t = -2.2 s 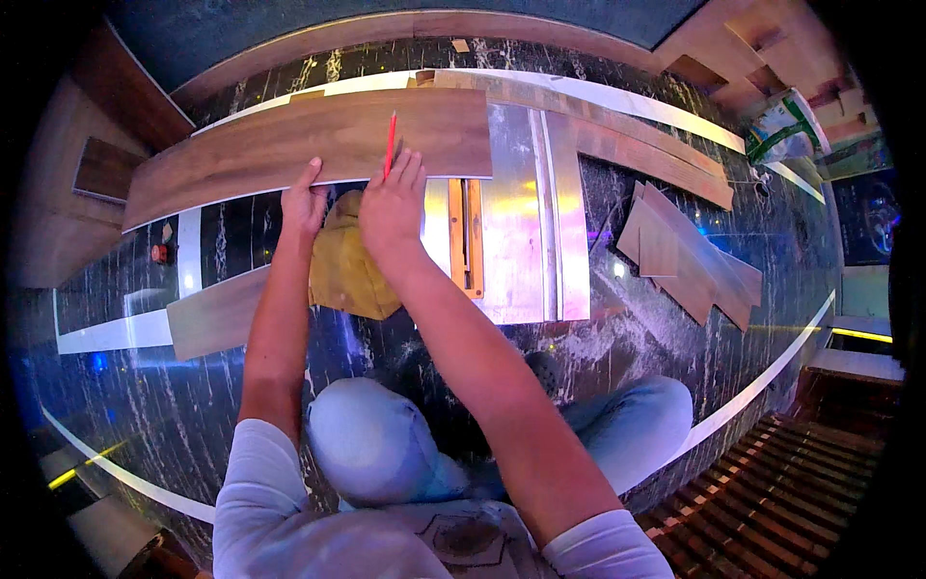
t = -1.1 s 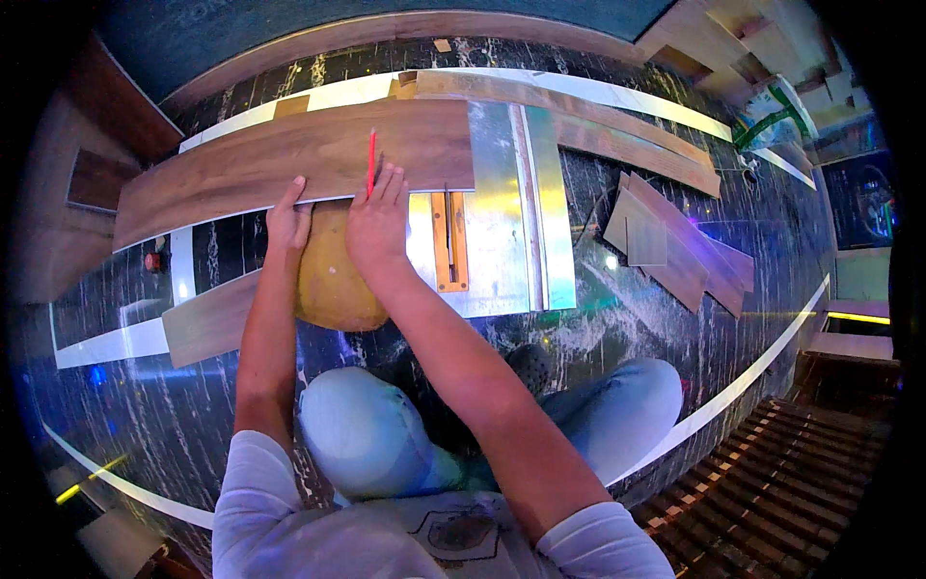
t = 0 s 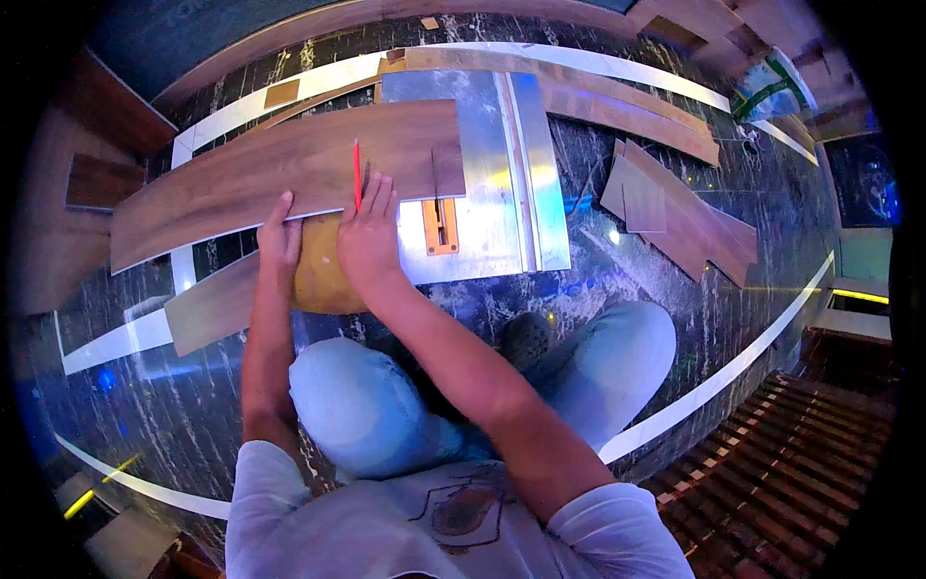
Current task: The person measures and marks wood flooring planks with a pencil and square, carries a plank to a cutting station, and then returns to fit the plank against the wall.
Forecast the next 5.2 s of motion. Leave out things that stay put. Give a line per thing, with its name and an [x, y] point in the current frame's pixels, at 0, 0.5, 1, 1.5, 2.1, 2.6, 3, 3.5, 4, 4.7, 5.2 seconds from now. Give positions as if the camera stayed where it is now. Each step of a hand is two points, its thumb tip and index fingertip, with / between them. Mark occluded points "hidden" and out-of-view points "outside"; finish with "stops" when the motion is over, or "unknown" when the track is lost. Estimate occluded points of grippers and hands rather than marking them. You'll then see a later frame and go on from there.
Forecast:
long wood-grain flooring plank: [287, 168] [292, 186] [292, 201] [284, 166] [274, 154] [276, 150] [280, 147] [282, 151] [285, 164] [282, 188] [283, 205]
red pencil: [357, 174] [358, 195] [358, 215] [274, 262] [338, 122] [343, 118] [346, 115] [345, 122] [349, 138] [349, 162] [352, 187]
left hand: [288, 197]/[282, 186] [286, 215]/[280, 202] [286, 235]/[280, 223] [269, 202]/[271, 196] [279, 173]/[272, 165] [285, 168]/[275, 160] [287, 166]/[278, 158] [286, 174]/[277, 166] [287, 187]/[278, 178] [286, 211]/[281, 201] [287, 234]/[281, 222]
right hand: [353, 216]/[364, 190] [353, 242]/[363, 214] [357, 260]/[366, 226] [288, 323]/[281, 268] [335, 168]/[344, 139] [337, 160]/[347, 139] [340, 153]/[349, 135] [341, 161]/[350, 142] [345, 178]/[353, 160] [346, 203]/[353, 184] [349, 228]/[354, 210]

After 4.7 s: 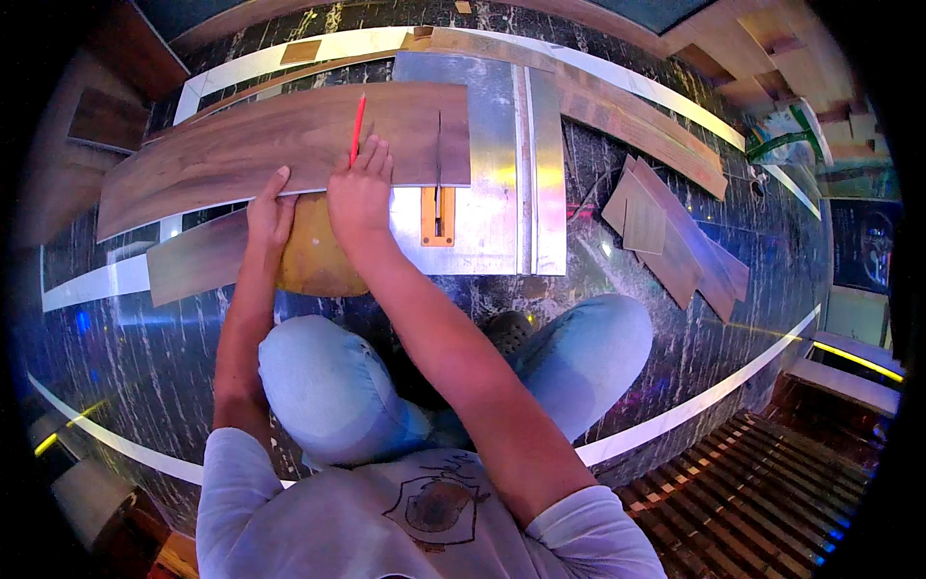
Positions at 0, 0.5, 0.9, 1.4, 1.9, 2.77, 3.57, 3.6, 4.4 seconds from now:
long wood-grain flooring plank: [284, 145] [282, 163] [283, 179] [278, 194] [262, 187] [269, 198] [242, 178] [242, 178] outside
red pencil: [357, 129] [355, 155] [354, 170] [357, 188] [358, 176] [357, 197] hidden hidden hidden
left hand: [283, 169]/[280, 159] [280, 194]/[277, 181] [281, 210]/[275, 196] [281, 225]/[275, 212] [282, 212]/[279, 202] [282, 232]/[277, 220] [247, 233]/[241, 204] [247, 231]/[240, 199] [390, 286]/[403, 236]
right hand: [346, 171]/[357, 152] [345, 197]/[354, 179] [347, 213]/[355, 195] [348, 230]/[356, 213] [352, 218]/[359, 190] [350, 242]/[354, 210] [497, 54]/[509, 78] [500, 48]/[507, 72] outside/[526, 21]

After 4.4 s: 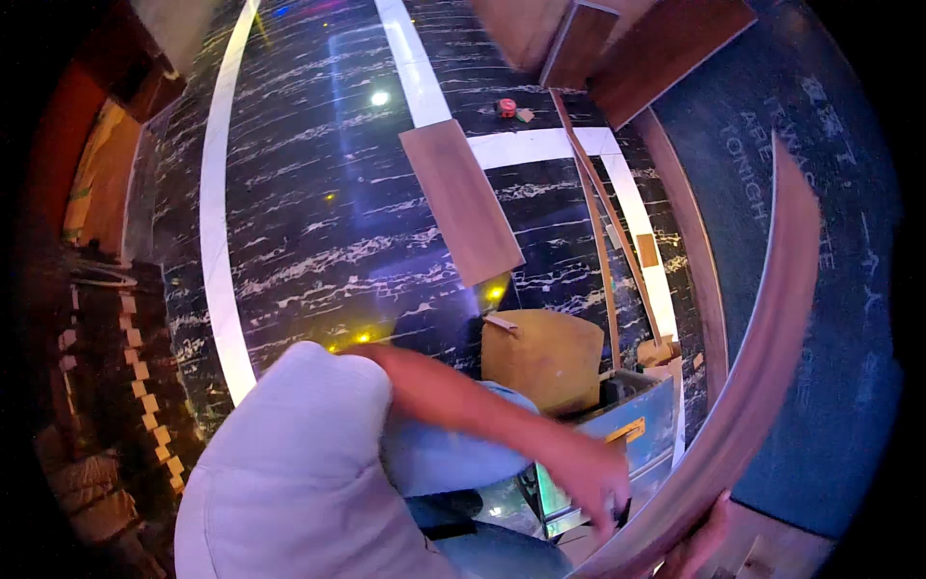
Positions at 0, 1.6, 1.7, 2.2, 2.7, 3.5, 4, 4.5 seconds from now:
long wood-grain flooring plank: [752, 391] outside [546, 541] outside outside outside outside hidden
red and black tape measure: [506, 109] [518, 145] [511, 155] [690, 300] outside hidden hidden hidden
left hand: [602, 518]/[607, 494] [495, 108]/[493, 105] [500, 94]/[499, 89] [635, 220]/[642, 213] [701, 562]/[708, 552] unknown
right hand: [727, 495]/[710, 481] outside outside outside outside outside outside outside

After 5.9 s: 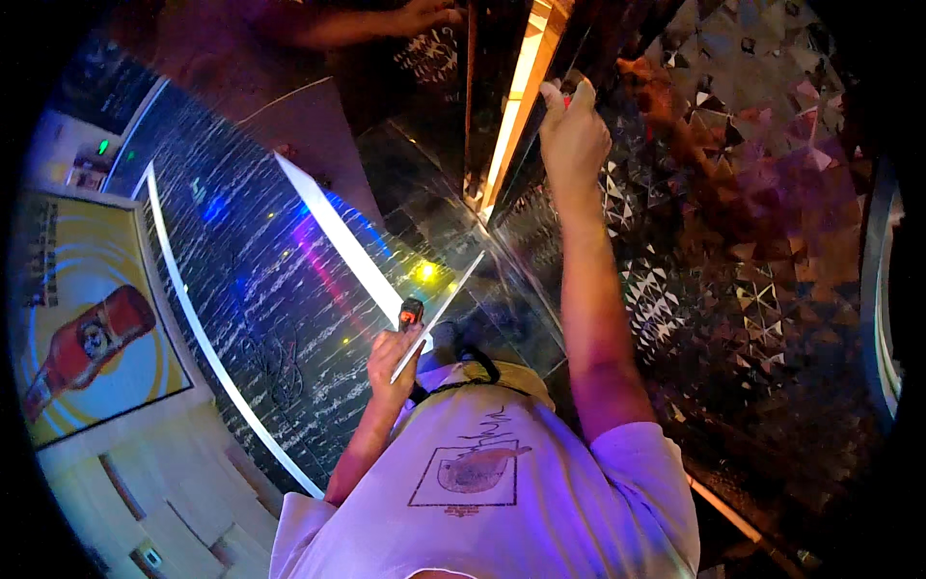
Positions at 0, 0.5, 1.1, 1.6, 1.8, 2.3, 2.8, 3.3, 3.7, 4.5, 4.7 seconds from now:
long wood-grain flooring plank: [438, 314] [488, 235] [558, 125] [532, 21] outside outside outside outside outside outside outside
red pencil: [567, 100] [681, 111] [749, 129] hidden hidden hidden hidden hidden hidden hidden hidden
red and black tape measure: [411, 311] hidden hidden hidden hidden hidden hidden hidden hidden outside outside
dark patterned door with round window: [716, 246] [742, 272] [747, 235] [683, 218] [684, 215] hidden hidden hidden hidden hidden hidden
left hand: [421, 344]/[419, 328] [474, 259]/[471, 250] [555, 139]/[544, 128] [529, 30]/[518, 28] outside outside outside outside outside outside outside
right hand: [548, 85]/[577, 89] [671, 57]/[685, 73] [737, 104]/[751, 118] [754, 138]/[762, 154] [750, 140]/[761, 157] [588, 77]/[588, 86] outside outside outside outside outside

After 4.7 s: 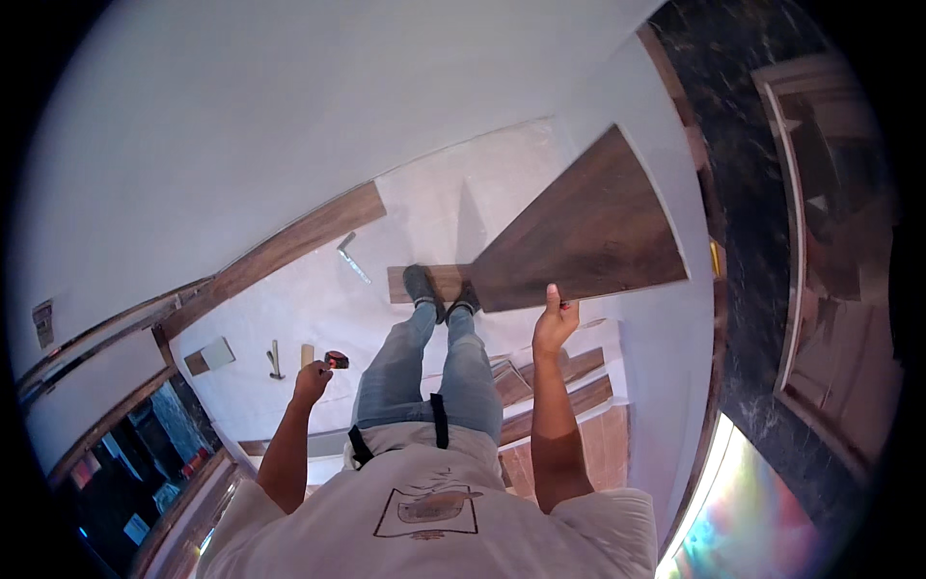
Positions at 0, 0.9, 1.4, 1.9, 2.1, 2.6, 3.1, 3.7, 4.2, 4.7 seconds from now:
long wood-grain flooring plank: [593, 234] [473, 187] [478, 187] [470, 185] [452, 186] [461, 179] [460, 175] [457, 171] stops
red pencil: hidden [502, 211] [516, 207] [504, 202] [498, 199] [527, 195] [524, 191] [521, 183] stops
red and black tape measure: [336, 360] [366, 335] hidden hidden hidden hidden hidden hidden hidden hidden
left hand: [329, 374]/[326, 368] [364, 353]/[362, 355] [388, 247]/[383, 244] [386, 241]/[385, 242] [379, 236]/[380, 236] [399, 221]/[389, 216] [397, 220]/[389, 215] stops
right hand: [555, 283]/[554, 287] [516, 180]/[514, 185] [529, 181]/[524, 183] [515, 176]/[513, 178] [508, 173]/[508, 175] [533, 167]/[532, 172] [536, 166]/[531, 167] [534, 160]/[530, 162] stops

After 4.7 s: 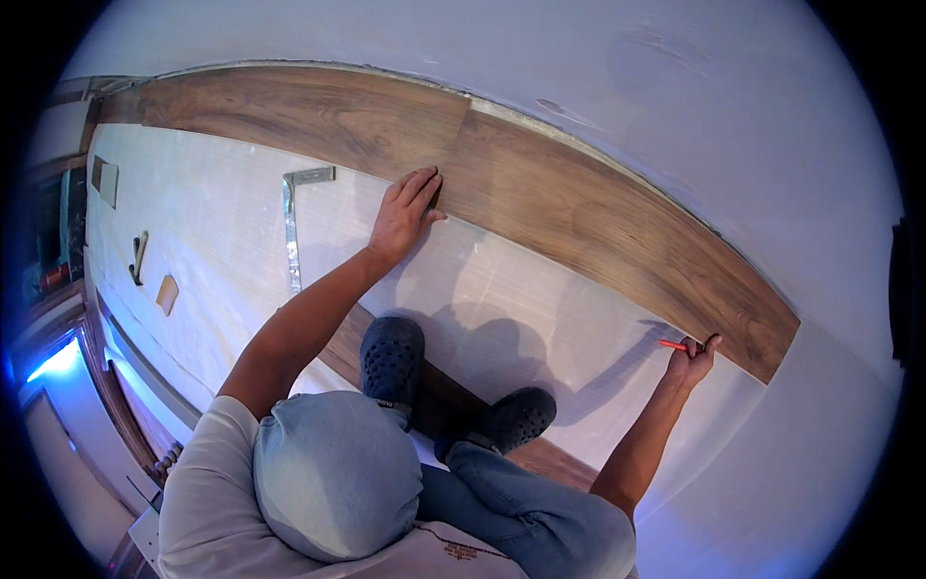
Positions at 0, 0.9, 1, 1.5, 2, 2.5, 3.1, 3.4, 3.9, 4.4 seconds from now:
red pencil: [674, 345] [643, 341] [647, 348] [648, 350] [657, 355] [660, 351] [657, 343] [660, 357] [664, 357] [662, 341]
left hand: [440, 216]/[438, 177] [406, 207]/[405, 176] [407, 204]/[406, 173] [395, 205]/[403, 173] [439, 211]/[441, 168] [443, 205]/[442, 164] [444, 207]/[447, 166] [441, 212]/[445, 171] stops
right hand: [720, 339]/[715, 332] [689, 311]/[683, 312] [686, 309]/[677, 308] [681, 295]/[666, 299] [703, 323]/[693, 321] [706, 327]/[699, 321] [705, 320]/[695, 314] [704, 330]/[694, 326] [710, 329]/[700, 324] [715, 332]/[708, 327]

